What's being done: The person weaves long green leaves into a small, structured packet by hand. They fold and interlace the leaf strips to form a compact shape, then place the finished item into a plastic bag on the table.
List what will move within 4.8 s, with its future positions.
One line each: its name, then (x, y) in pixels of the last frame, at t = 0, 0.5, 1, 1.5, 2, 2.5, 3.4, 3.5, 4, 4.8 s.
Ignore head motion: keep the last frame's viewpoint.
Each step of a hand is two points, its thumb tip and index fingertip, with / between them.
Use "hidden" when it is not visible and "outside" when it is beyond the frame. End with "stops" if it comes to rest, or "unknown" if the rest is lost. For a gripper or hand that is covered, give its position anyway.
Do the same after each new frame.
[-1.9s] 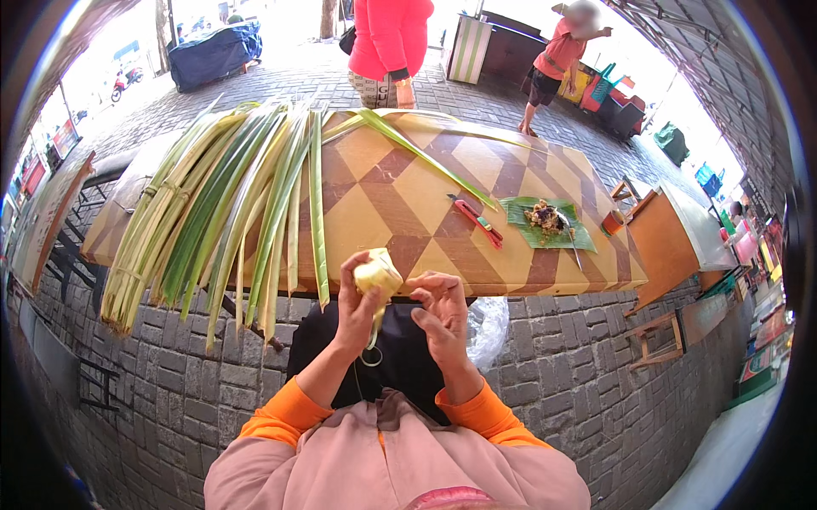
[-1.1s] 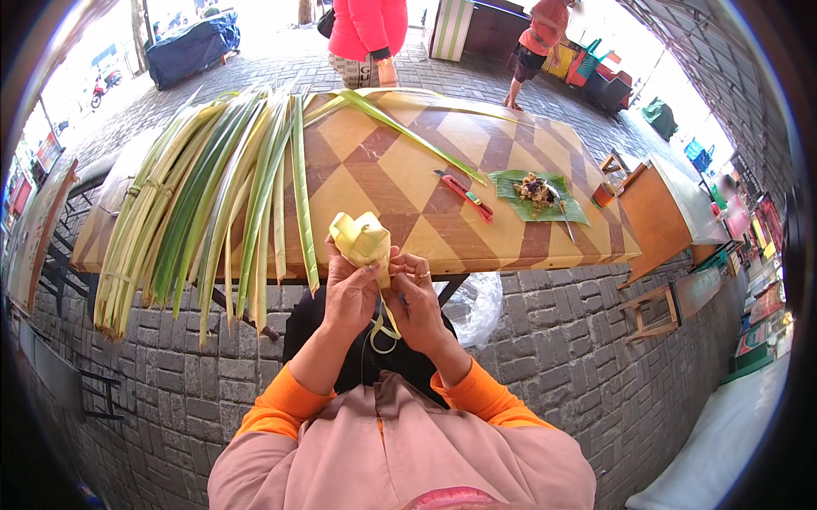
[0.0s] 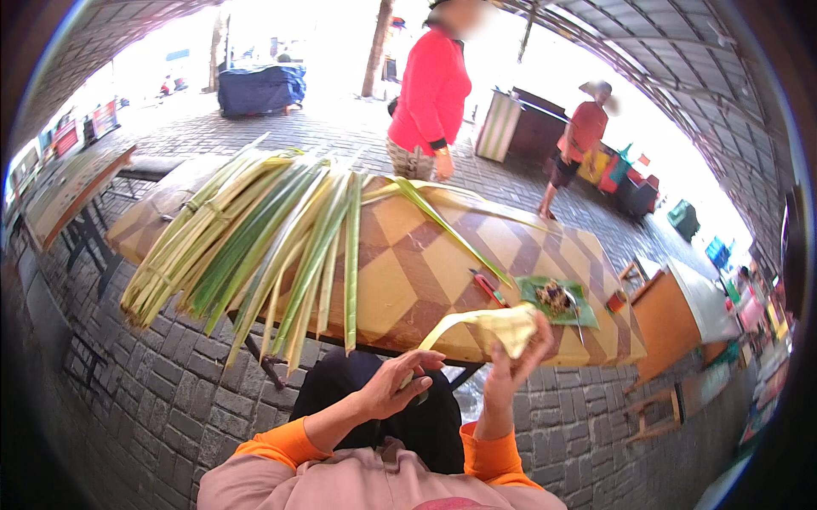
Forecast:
woven palm-leaf packet: (511, 328) (388, 374) (385, 415) (382, 424) (392, 355) (405, 334) (398, 341) (396, 342) (435, 338) (422, 359)
left hand: (431, 389)/(439, 350) (381, 343)/(400, 345) (389, 403)/(393, 409) (390, 404)/(394, 411) (367, 320)/(390, 332) (380, 307)/(401, 312) (367, 309)/(386, 321) (367, 312)/(385, 323) (403, 348)/(408, 334) (425, 376)/(424, 317)
right hand: (497, 342)/(538, 315) (406, 384)/(420, 363) (385, 400)/(385, 397) (390, 397)/(390, 395) (425, 391)/(428, 386) (395, 398)/(398, 389) (385, 410)/(387, 391) (378, 409)/(381, 392) (421, 376)/(426, 367) (418, 395)/(424, 387)

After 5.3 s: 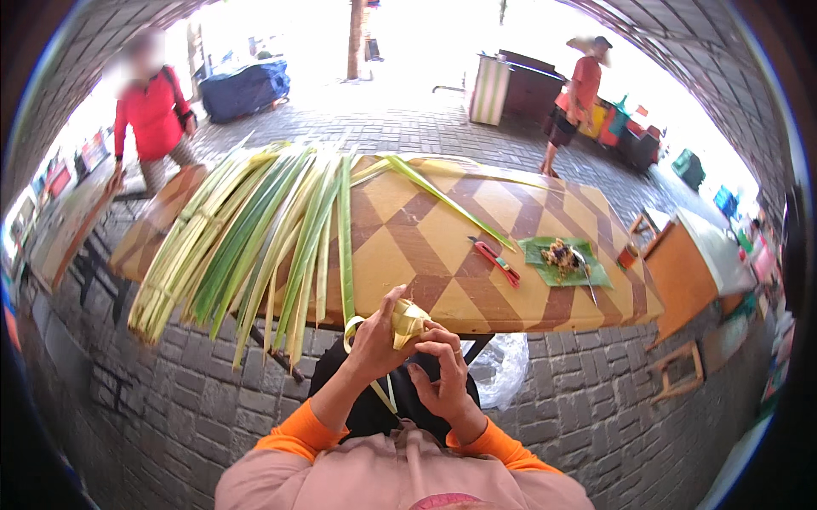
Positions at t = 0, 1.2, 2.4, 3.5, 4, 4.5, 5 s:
woven palm-leaf packet: (407, 323) (416, 343) (410, 304) (415, 319) (417, 341) (413, 339) (416, 359)
left hand: (423, 339)/(401, 288) (427, 347)/(423, 305) (414, 330)/(424, 321) (411, 346)/(383, 290) (425, 361)/(418, 301) (390, 341)/(426, 313) (386, 355)/(436, 335)
right hand: (415, 363)/(421, 346) (428, 391)/(430, 354) (402, 367)/(410, 347) (415, 363)/(422, 354) (427, 380)/(432, 361) (432, 357)/(447, 345) (471, 366)/(468, 343)

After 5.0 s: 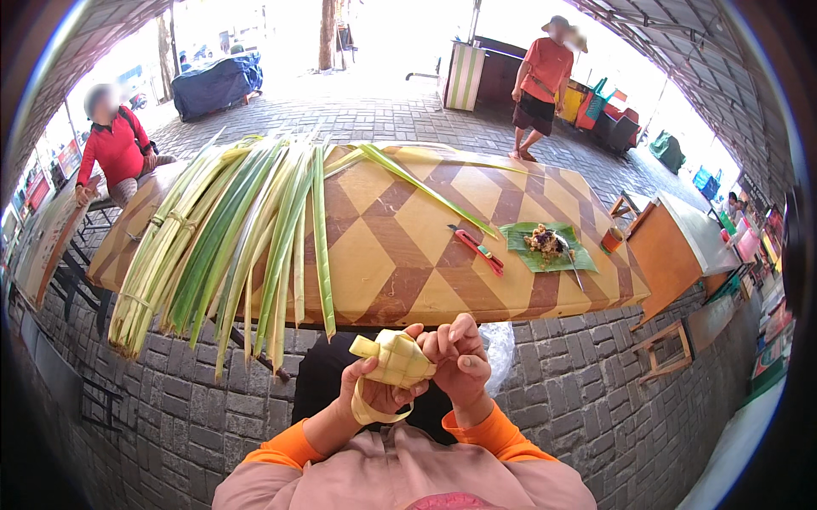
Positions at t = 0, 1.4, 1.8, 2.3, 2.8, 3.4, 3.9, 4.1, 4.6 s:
woven palm-leaf packet: (400, 360) (398, 366) (442, 342) (382, 365) (369, 341) (367, 348) (375, 319) (364, 321) (363, 317)
left hand: (368, 358)/(419, 331) (367, 350)/(415, 340) (411, 375)/(399, 322) (402, 364)/(404, 336) (346, 323)/(370, 320) (347, 324)/(371, 324) (387, 349)/(387, 318) (387, 347)/(393, 316) (388, 342)/(386, 314)
right hand: (458, 364)/(453, 339) (454, 354)/(450, 355) (441, 319)/(442, 319) (383, 374)/(381, 358) (386, 358)/(386, 340) (382, 359)/(393, 350) (393, 326)/(399, 324) (385, 336)/(382, 326) (379, 348)/(377, 330)

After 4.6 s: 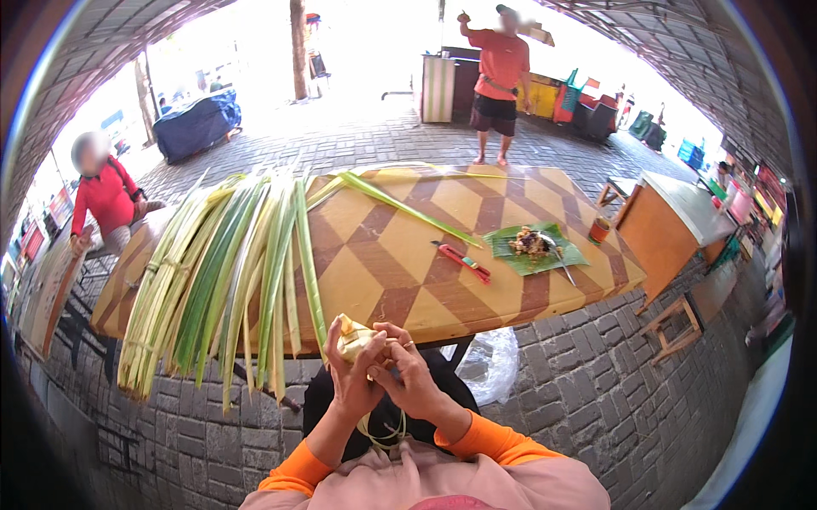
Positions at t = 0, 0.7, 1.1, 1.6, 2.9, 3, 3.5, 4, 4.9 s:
woven palm-leaf packet: (357, 342) (373, 327) (382, 326) (405, 343) (417, 333) (415, 337) (411, 335) (426, 361) (435, 326)
left hand: (386, 363)/(379, 337) (400, 342)/(393, 310) (407, 336)/(396, 305) (378, 332)/(379, 293) (422, 363)/(435, 323) (420, 363)/(433, 322) (421, 360)/(425, 322) (439, 392)/(428, 329) (451, 347)/(450, 309)
right hand: (376, 370)/(373, 353) (389, 372)/(395, 369) (390, 373)/(391, 365) (405, 363)/(424, 312) (417, 361)/(422, 338) (418, 363)/(425, 346) (417, 372)/(422, 360) (443, 372)/(443, 344) (439, 375)/(447, 357)

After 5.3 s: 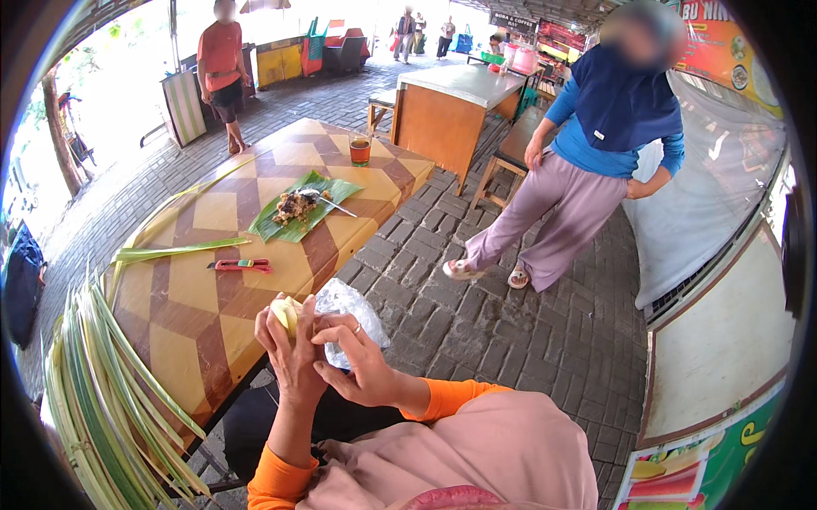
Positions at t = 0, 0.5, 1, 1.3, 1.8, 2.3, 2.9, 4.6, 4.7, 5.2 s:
woven palm-leaf packet: (287, 317) (286, 328) (281, 333) (277, 347) (271, 371) (281, 395) (269, 424) (219, 425) (222, 427) (243, 434)
left hand: (316, 332)/(306, 302) (308, 340)/(304, 313) (300, 345)/(299, 322) (295, 355)/(294, 334) (282, 377)/(260, 348) (306, 389)/(280, 375) (307, 417)/(257, 410) (231, 433)/(183, 427) (232, 434)/(183, 426) (240, 461)/(221, 408)
right hand: (320, 362)/(317, 339) (317, 362)/(315, 335) (309, 354)/(312, 332) (309, 361)/(314, 342) (306, 385)/(305, 377) (343, 422)/(328, 413) (313, 428)/(297, 430) (284, 409)/(287, 407) (286, 407)/(287, 406) (291, 429)/(284, 429)

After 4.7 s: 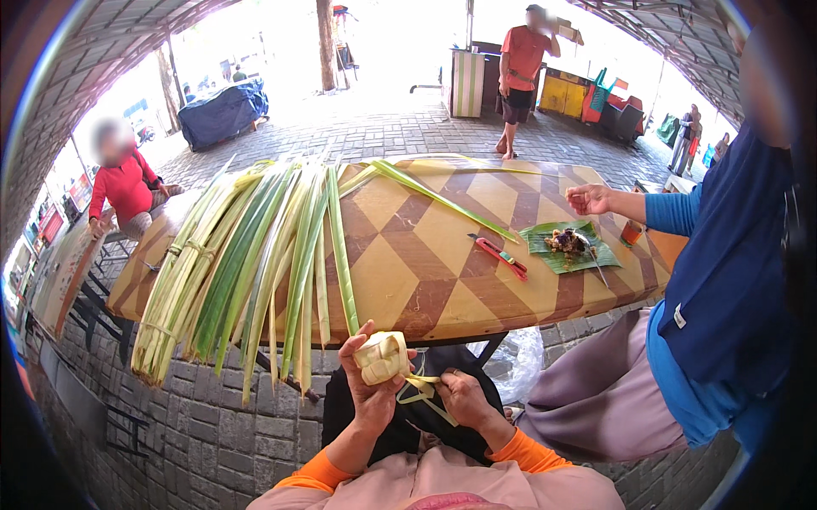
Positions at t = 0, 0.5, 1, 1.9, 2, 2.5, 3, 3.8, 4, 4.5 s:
woven palm-leaf packet: (382, 358) (421, 385) (412, 373) stops
left hand: (403, 375)/(361, 334) (400, 402)/(417, 351) (374, 365)/(412, 340) (376, 362)/(419, 342) unknown
right hand: (439, 386)/(439, 386) (419, 403)/(411, 397) (413, 399)/(407, 399) (413, 400)/(408, 400) (413, 401)/(409, 401) (414, 407)/(417, 404) (412, 409)/(411, 406) stops

